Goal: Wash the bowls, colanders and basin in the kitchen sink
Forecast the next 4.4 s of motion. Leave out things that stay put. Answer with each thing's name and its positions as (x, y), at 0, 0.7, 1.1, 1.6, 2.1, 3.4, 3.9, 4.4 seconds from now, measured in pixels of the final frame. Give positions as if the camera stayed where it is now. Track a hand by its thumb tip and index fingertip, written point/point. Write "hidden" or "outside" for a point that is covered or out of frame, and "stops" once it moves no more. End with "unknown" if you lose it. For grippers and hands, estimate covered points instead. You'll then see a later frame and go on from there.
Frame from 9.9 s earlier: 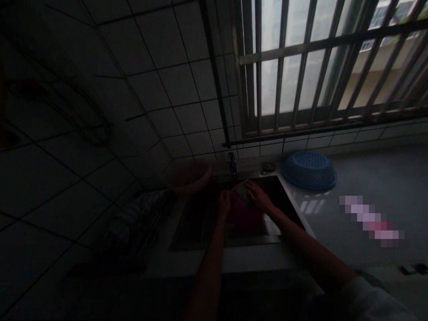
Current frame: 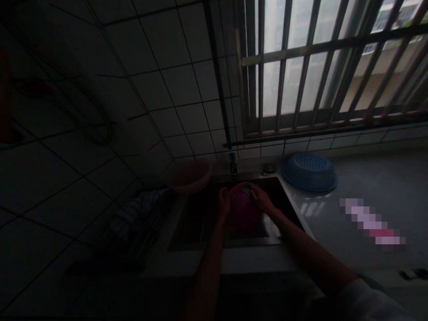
left hand: (228, 193)/(229, 190) (225, 189)/(230, 197) stops
right hand: (251, 192)/(246, 186) (242, 200)/(236, 195) (251, 191)/(245, 185) (251, 190)/(246, 184) (249, 190)/(246, 183) (247, 193)/(242, 186) stops

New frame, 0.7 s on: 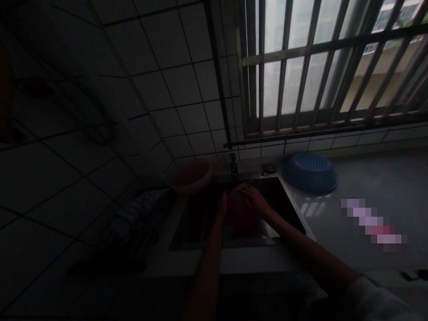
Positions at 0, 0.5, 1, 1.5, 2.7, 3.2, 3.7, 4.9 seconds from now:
right hand: (243, 200)/(237, 194) (251, 190)/(245, 185) (251, 190)/(246, 184) (250, 190)/(247, 183) (248, 193)/(243, 186) (248, 193)/(243, 186) (248, 192)/(242, 187) (238, 204)/(231, 199)

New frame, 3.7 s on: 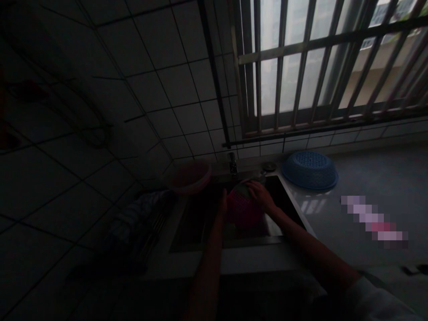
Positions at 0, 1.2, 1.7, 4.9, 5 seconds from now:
magenta plastic colander: (244, 203) (245, 203) (241, 212) stops
green scouring cloth: (244, 189) (240, 189) (240, 197) (242, 193) (243, 190)
left hand: (227, 187)/(239, 198) (224, 188)/(235, 195) (220, 197)/(226, 199) (227, 187)/(233, 198) unknown
right hand: (249, 192)/(242, 186) (239, 204)/(231, 199) (234, 212)/(226, 209) (241, 201)/(235, 197) (236, 209)/(229, 206)

